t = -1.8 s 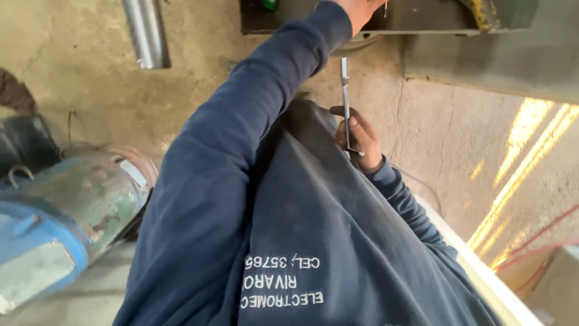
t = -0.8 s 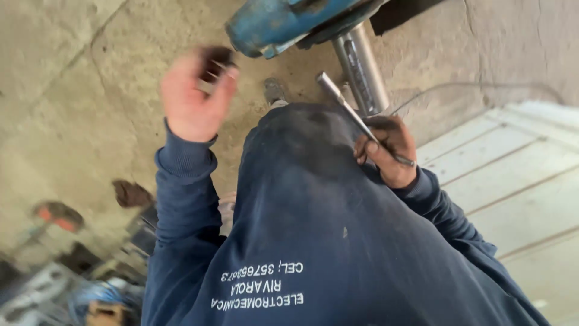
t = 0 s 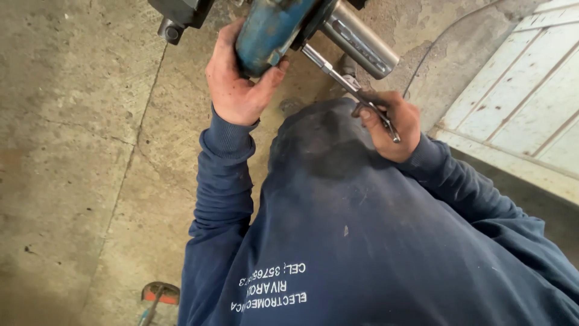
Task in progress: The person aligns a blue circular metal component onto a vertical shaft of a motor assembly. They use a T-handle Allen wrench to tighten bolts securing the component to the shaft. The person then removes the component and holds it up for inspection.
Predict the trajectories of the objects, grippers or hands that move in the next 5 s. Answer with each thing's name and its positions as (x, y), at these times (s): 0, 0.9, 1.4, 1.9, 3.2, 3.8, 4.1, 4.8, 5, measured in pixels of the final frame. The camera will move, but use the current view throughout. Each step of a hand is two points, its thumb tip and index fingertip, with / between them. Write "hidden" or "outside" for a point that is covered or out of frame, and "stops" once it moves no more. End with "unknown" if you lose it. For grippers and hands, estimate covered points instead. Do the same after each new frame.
T-handle socket wrench: (348, 86) (358, 78) (360, 82) (377, 41) (384, 72) (382, 68) (376, 69) (385, 63) (382, 62)
blue round motor end cover: (271, 29) (283, 8) (293, 16) hidden (273, 16) stops
left hand: (280, 63)/(247, 20) (299, 32)/outside (300, 48)/outside outside (367, 66)/(389, 50) (367, 63)/(387, 46) (363, 59)/(380, 45) (363, 58)/(383, 42) (365, 52)/(381, 36)
right hand: (366, 111)/(367, 95) (387, 101)/(377, 83) (379, 110)/(366, 104) (407, 70)/(368, 54) (394, 117)/(411, 59) (393, 104)/(407, 57) (411, 111)/(410, 64) (446, 84)/(407, 72) (404, 90)/(392, 59)

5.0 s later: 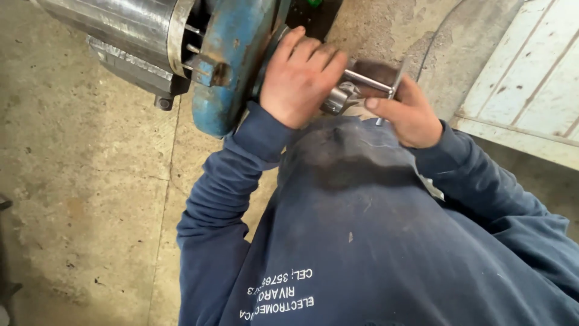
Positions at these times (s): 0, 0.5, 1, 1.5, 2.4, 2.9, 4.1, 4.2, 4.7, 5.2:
T-handle socket wrench: (349, 73) (352, 83) (353, 81) (353, 86) (359, 88) (357, 85) (342, 159) (335, 164) (333, 159) (356, 156)
long dark bolt: hidden hidden hidden hidden hidden hidden (314, 21) (319, 21) (338, 24) hidden
left hand: (332, 68)/(341, 51) (342, 62)/(360, 33) (341, 62)/(357, 33) (346, 64)/(360, 36) (350, 71)/(368, 42) (346, 69)/(370, 42) (350, 156)/(363, 137) (343, 158)/(350, 141) (346, 153)/(347, 142) (371, 159)/(371, 146)
right hand: (373, 96)/(361, 68) (365, 114)/(370, 59) (371, 112)/(374, 58) (366, 113)/(365, 69) (371, 117)/(372, 67) (375, 117)/(385, 56) (326, 24)/(333, 28) (327, 16)/(332, 17) (348, 32)/(355, 31) unknown

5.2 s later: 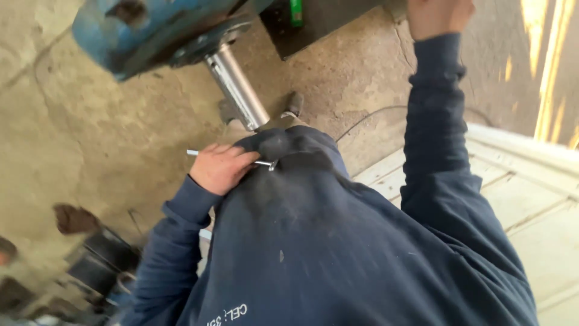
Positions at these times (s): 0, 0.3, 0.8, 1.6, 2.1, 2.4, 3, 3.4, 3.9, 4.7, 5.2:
T-handle socket wrench: (237, 159) (256, 157) (249, 150) (251, 163) (260, 146) (276, 148) (267, 141) (270, 138) (264, 142) (248, 146) (247, 152)
blue round motor end cover: (154, 27) (154, 27) (154, 27) (154, 27) (182, 102) (196, 107) (179, 101) (185, 99) (185, 97) (216, 81) (222, 95)
left hand: (250, 166)/(254, 155) (262, 167)/(276, 153) (259, 166)/(257, 163) (232, 183)/(238, 176) (171, 132)/(121, 104) (184, 128)/(158, 104) (174, 134)/(156, 100) (181, 131)/(167, 95) (192, 130)/(173, 92) (201, 129)/(173, 64) (223, 136)/(234, 92)

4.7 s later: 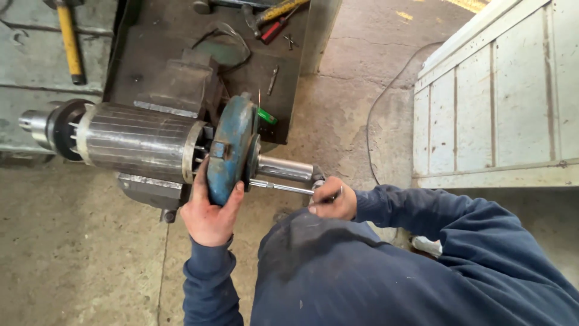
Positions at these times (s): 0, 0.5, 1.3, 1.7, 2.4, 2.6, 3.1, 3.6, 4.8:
T-handle socket wrench: (288, 188) (290, 192) (271, 194) (293, 172) (292, 164) (300, 164) (303, 166) (292, 168) (300, 163)
blue round motor end cover: (232, 149) (239, 151) (214, 159) stops
left hand: (242, 183)/(204, 156) (258, 179)/(242, 142) (248, 204)/(256, 186) (271, 178)/(280, 161) (294, 169)/(299, 156) (296, 166)/(300, 154) (297, 161)/(300, 147) (294, 156)/(295, 139) (299, 161)/(305, 136)
right hand: (313, 208)/(320, 208) (315, 197)/(317, 195) (301, 213)/(280, 197) (322, 190)/(309, 160) (319, 175)/(329, 135) (326, 165)/(327, 136) (341, 149)/(337, 127) (341, 183)/(314, 161) (323, 168)/(332, 157)

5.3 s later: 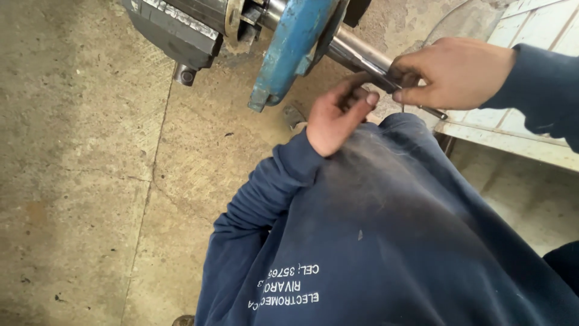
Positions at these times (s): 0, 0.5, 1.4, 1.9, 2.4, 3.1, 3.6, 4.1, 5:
T-handle socket wrench: (382, 81) (374, 81) (433, 124) (416, 92) (452, 69) (388, 59) (374, 58) (364, 62) (374, 56)
blue round motor end cover: (294, 38) (294, 38) (294, 38) (294, 38) (294, 38) (294, 38) (298, 22) (296, 18) (280, 23)
left hand: (371, 101)/(372, 76) (358, 76)/(366, 77) (378, 78)/(401, 75) outside outside (342, 49)/(346, 34) (304, 68)/(283, 56) (302, 56)/(272, 37) (355, 46)/(361, 38)
right hand: (399, 103)/(412, 85) (393, 106)/(407, 87) (456, 157)/(455, 139) (422, 107)/(413, 107) (468, 98)/(450, 76) (414, 75)/(399, 78) (407, 66)/(390, 76) (392, 77)/(389, 68) (382, 84)/(402, 58)

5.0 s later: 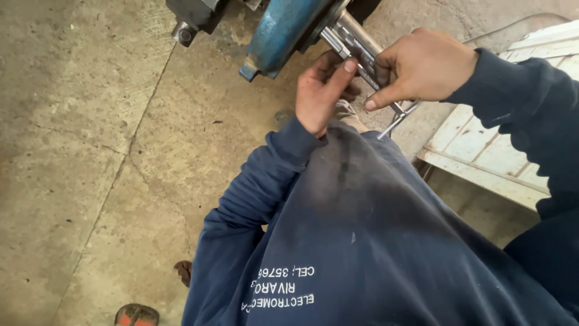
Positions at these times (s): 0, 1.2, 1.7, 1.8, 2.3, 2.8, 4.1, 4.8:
T-handle socket wrench: (366, 76) (367, 76) (369, 75) (374, 72) (370, 78) (428, 45) outside outside
dark round bearing cap: (324, 24) (324, 24) (324, 24) (324, 24) (324, 24) (324, 24) (324, 24) (289, 59)
left hand: (351, 64)/(356, 56) (344, 54)/(354, 34) (342, 55)/(349, 40) (338, 55)/(349, 33) (323, 45)/(343, 27) (307, 61)/(323, 59) outside (261, 96)/(280, 72)
right hand: (371, 105)/(392, 83) (382, 95)/(378, 83) (383, 96)/(381, 88) (382, 97)/(386, 90) (378, 99)/(381, 96) (437, 69)/(429, 68) outside (341, 6)/(319, 34)

